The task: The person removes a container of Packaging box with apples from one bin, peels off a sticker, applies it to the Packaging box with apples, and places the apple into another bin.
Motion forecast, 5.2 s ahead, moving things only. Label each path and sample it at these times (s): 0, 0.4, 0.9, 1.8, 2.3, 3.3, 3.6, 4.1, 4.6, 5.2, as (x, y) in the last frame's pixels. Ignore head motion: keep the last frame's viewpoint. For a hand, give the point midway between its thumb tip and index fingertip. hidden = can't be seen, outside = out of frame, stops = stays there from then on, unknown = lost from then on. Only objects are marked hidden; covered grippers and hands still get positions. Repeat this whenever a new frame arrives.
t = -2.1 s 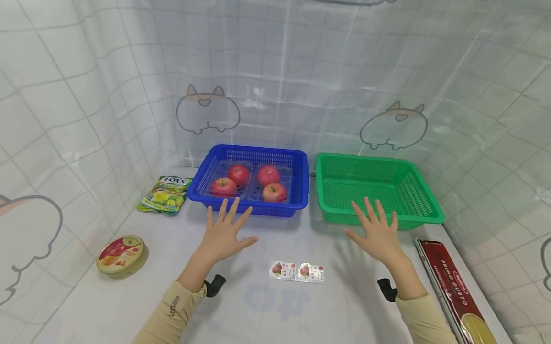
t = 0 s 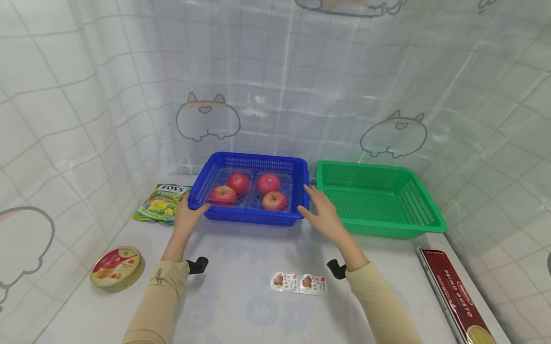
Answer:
clear plastic box of two apples: (271, 191) (271, 191) (271, 191) (271, 191) (272, 187) (273, 176) (274, 172) (277, 173) (275, 172) (287, 181)
left hand: (187, 199) (187, 199) (187, 200) (187, 200) (187, 201) (217, 187) (242, 182) (247, 177) (241, 172) (247, 174)
right hand: (295, 197) (276, 184) (272, 186) (278, 189) (281, 184) (284, 173) (286, 172) (288, 174) (304, 173) (326, 164)

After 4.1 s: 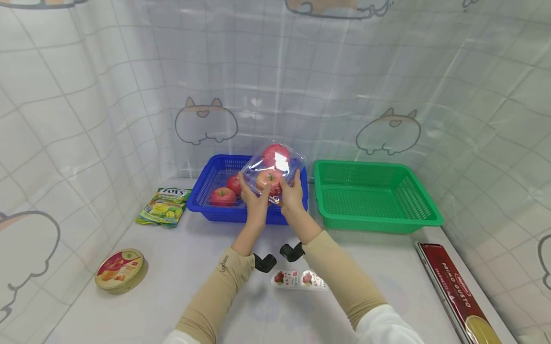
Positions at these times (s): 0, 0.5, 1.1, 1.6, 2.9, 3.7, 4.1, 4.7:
clear plastic box of two apples: (273, 172) (271, 171) (282, 180) (293, 189) (305, 221) (307, 245) stops
left hand: (245, 177) (238, 173) (244, 174) (254, 178) (265, 209) (269, 232) stops
right hand: (284, 174) (299, 172) (321, 163) (316, 176) (330, 217) (331, 240) (330, 243) (325, 241)

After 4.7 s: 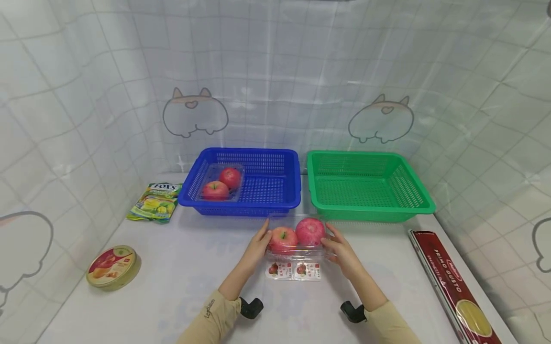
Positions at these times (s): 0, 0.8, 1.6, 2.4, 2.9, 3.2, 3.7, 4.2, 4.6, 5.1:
white fruit label sticker: (307, 270) (307, 270) (307, 270) (307, 288) (313, 272) (308, 246) (297, 229) stops
clear backing strip with a fruit label: (293, 270) (293, 270) (293, 278) (293, 285) stops
left hand: (261, 227) (256, 234) (255, 255) (257, 257) (257, 256) (249, 245) (270, 228) (286, 233) (286, 234) (284, 230)
right hand: (318, 233) (327, 237) (324, 260) (306, 287) (308, 272) (306, 246) (296, 228) (295, 228) stops

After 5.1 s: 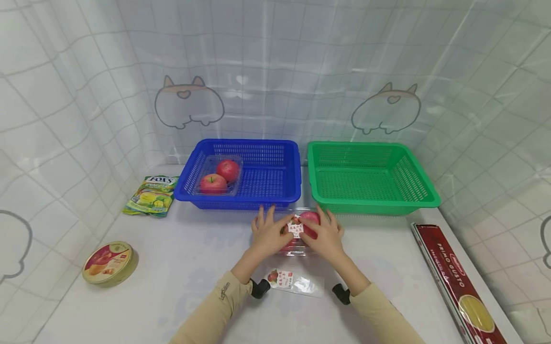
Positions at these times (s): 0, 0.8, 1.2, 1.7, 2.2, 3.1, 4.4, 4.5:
clear plastic box of two apples: (296, 231) (295, 233) (295, 232) (296, 235) (298, 234) (317, 242) (307, 200) (311, 197)
white fruit label sticker: (295, 226) (295, 226) (295, 226) (294, 230) (297, 228) (318, 232) (308, 192) (312, 191)
left hand: (284, 225) (273, 221) (265, 221) unknown
right hand: (293, 227) (306, 222) (314, 223) (314, 224) (321, 217) (318, 203) (326, 207) (328, 206)

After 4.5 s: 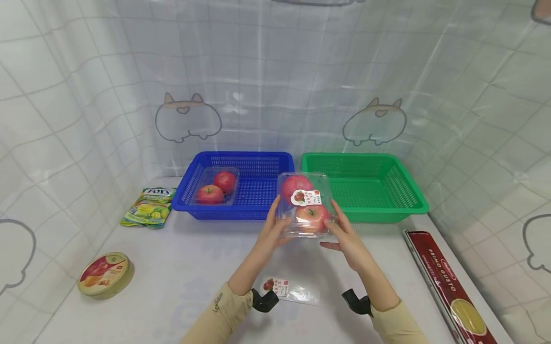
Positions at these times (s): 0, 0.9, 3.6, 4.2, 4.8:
clear plastic box of two apples: (305, 204) (345, 184) (374, 186) stops
white fruit label sticker: (306, 198) (350, 178) (376, 181) stops
left hand: (277, 208) (309, 193) (301, 209) (287, 208) (252, 210)
right hand: (322, 211) (367, 191) (394, 185) (355, 175) (290, 176)

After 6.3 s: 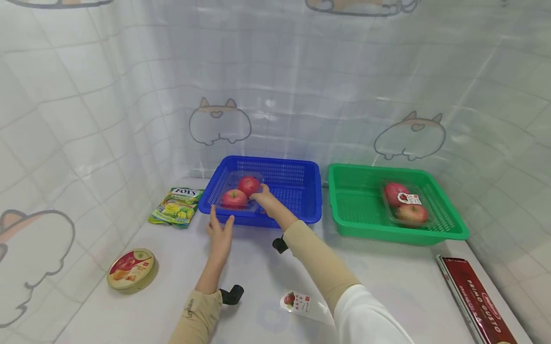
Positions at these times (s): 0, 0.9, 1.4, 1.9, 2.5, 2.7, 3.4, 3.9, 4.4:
clear plastic box of two apples: (240, 191) (244, 193) (243, 195) (247, 195) (258, 188) (261, 184) (258, 180) (253, 181) (258, 184)
left hand: (212, 211) (208, 204) (209, 204) (209, 203) (208, 200) (222, 192) (231, 183) (225, 187) (224, 187)
right hand: (248, 190) (248, 195) (248, 197) (253, 196) (267, 191) (268, 188) (266, 184) (263, 183) (286, 171)

